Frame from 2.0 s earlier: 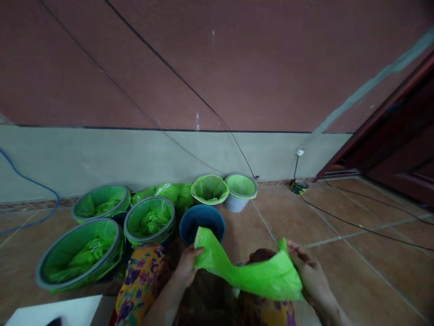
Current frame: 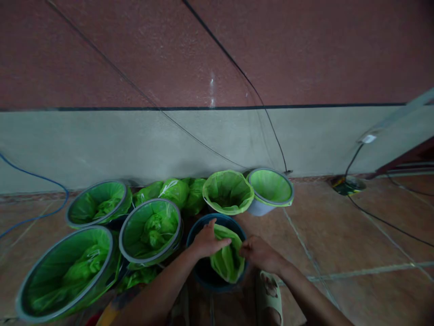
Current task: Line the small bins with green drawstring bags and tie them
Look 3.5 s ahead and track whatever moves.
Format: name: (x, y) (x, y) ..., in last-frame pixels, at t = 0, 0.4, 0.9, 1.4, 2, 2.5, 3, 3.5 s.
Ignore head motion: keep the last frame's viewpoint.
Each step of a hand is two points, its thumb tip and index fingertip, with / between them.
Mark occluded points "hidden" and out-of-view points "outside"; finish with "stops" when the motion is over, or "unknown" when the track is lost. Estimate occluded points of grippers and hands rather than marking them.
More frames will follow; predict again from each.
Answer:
green drawstring bag: (228, 254) (229, 248) (226, 259) (221, 263) (232, 262) (236, 265) (238, 268) (232, 272)
left hand: (228, 241)/(215, 220) (205, 232)/(206, 211) (217, 228)/(222, 229) (226, 231)/(225, 236) (211, 225)/(210, 229) (218, 225)/(217, 231) (217, 226)/(216, 231) (217, 226)/(219, 227)
right hand: (240, 253)/(249, 262) (250, 258)/(261, 267) unknown

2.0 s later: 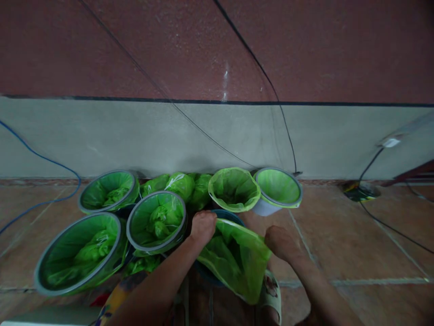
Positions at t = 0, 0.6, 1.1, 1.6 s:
green drawstring bag: (235, 258) (239, 261) (240, 264) (234, 268)
left hand: (216, 220)/(215, 225) (223, 221)/(222, 227) (222, 222)/(221, 226) (222, 222)/(224, 223)
right hand: (268, 239)/(266, 239) (256, 225)/(254, 233) (256, 229)/(255, 238) (251, 233)/(248, 237)

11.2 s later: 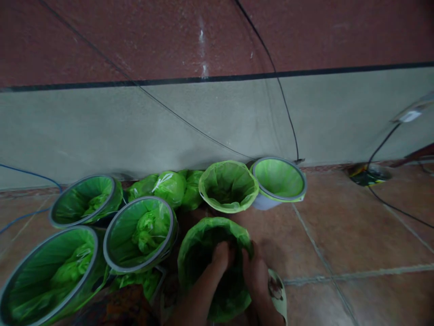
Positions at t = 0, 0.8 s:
left hand: (232, 251)/(234, 251) (219, 224)/(221, 218)
right hand: (248, 248)/(251, 240) (239, 235)/(236, 226)

